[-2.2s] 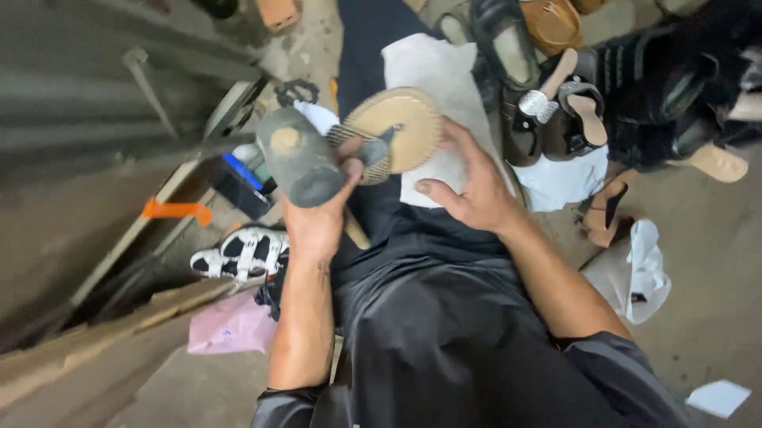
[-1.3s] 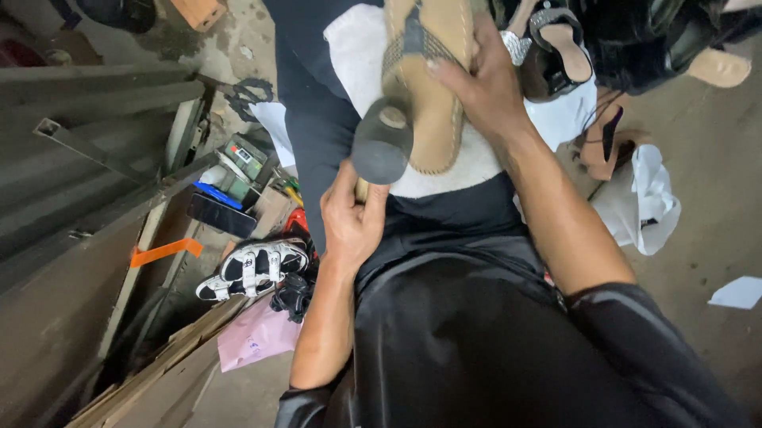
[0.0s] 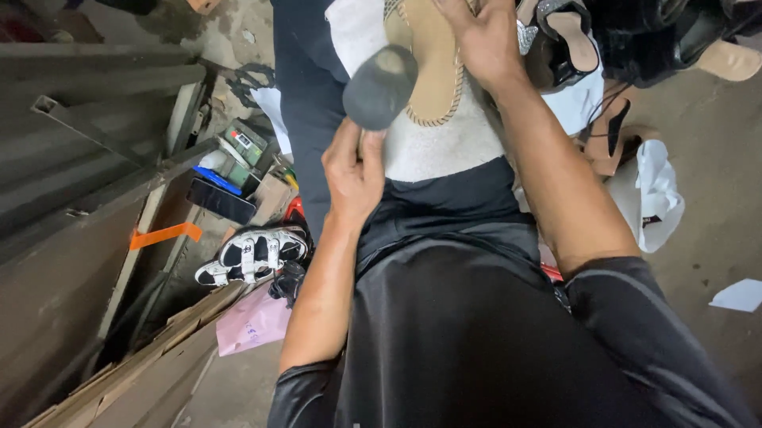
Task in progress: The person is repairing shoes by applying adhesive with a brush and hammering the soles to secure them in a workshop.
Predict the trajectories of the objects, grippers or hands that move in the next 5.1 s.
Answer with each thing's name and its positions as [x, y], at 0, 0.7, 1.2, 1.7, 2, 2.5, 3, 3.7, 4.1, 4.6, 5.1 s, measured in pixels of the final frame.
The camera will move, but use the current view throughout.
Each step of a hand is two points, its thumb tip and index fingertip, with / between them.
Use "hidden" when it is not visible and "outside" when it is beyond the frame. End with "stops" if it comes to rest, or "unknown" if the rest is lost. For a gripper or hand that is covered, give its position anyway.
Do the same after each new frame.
rubber mallet with wooden handle: [379, 93] [399, 107] [386, 87] [387, 79] [387, 81] [397, 79] [391, 79] [388, 80] [377, 74] [393, 72] [381, 55]
tan flip-flop with woven strap: hidden [441, 37] [451, 15] [457, 24] [460, 31] [443, 43] [427, 58] [429, 63] [427, 79] [418, 80] [422, 68]
left hand: [378, 126]/[371, 130] [390, 134]/[380, 107] [381, 126]/[368, 114] [381, 120]/[368, 94] [387, 121]/[377, 119] [391, 116]/[375, 85] [388, 113]/[371, 88] [389, 116]/[370, 89] [377, 111]/[367, 86] [388, 107]/[373, 78] [379, 95]/[363, 70]

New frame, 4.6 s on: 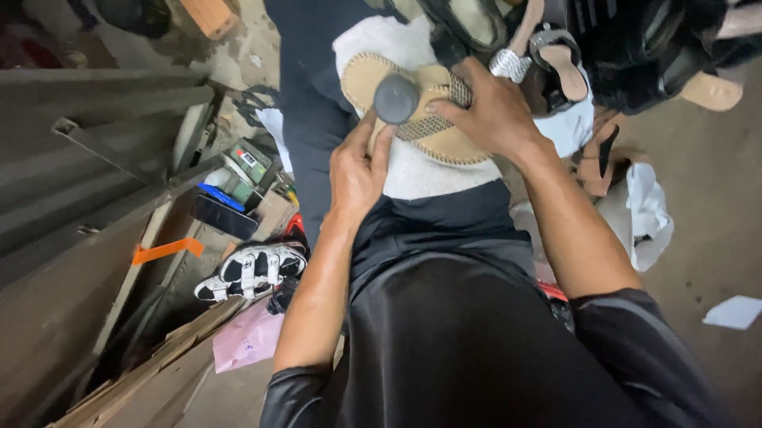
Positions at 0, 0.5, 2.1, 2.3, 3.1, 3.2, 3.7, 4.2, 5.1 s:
rubber mallet with wooden handle: [395, 101] [384, 86] [393, 82] [397, 80] [390, 79] [383, 85] [379, 89] [367, 91] [369, 88]
tan flip-flop with woven strap: [419, 109] [423, 99] [431, 94] stops
left hand: [390, 133]/[376, 105] [382, 122]/[367, 98] [391, 114]/[381, 95] [396, 112]/[383, 94] [395, 114]/[378, 93] [390, 116]/[375, 93] [389, 119]/[376, 100] [375, 123]/[368, 107] [365, 129]/[366, 115]

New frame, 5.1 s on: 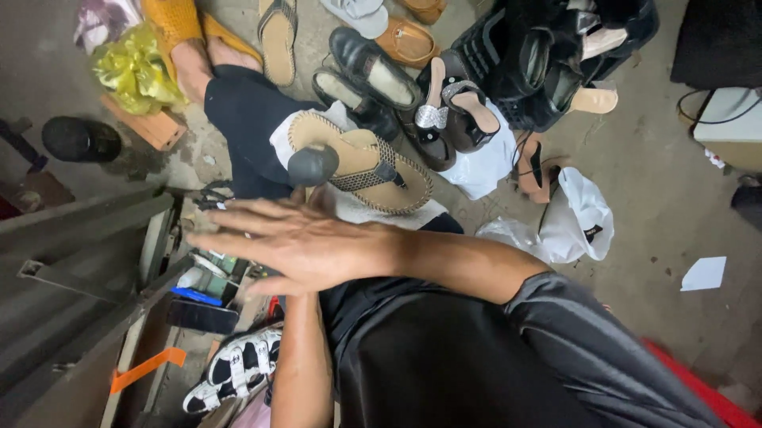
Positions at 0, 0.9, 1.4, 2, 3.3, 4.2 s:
rubber mallet with wooden handle: [311, 166] [314, 168] [314, 166] [313, 168] [319, 170] [327, 191]
tan flip-flop with woven strap: [360, 163] [360, 163] [360, 163] [358, 158] [357, 131] [353, 126]
left hand: [315, 201]/[314, 189] [324, 188]/[319, 184] [323, 188]/[320, 182] [325, 192]/[315, 180] [321, 198]/[313, 184] [331, 218]/[317, 197]
right hand: [249, 294]/[197, 235] [357, 172]/[355, 96] [384, 167]/[385, 135] [359, 187]/[358, 118] [360, 140]/[390, 103] [353, 148]/[355, 123]

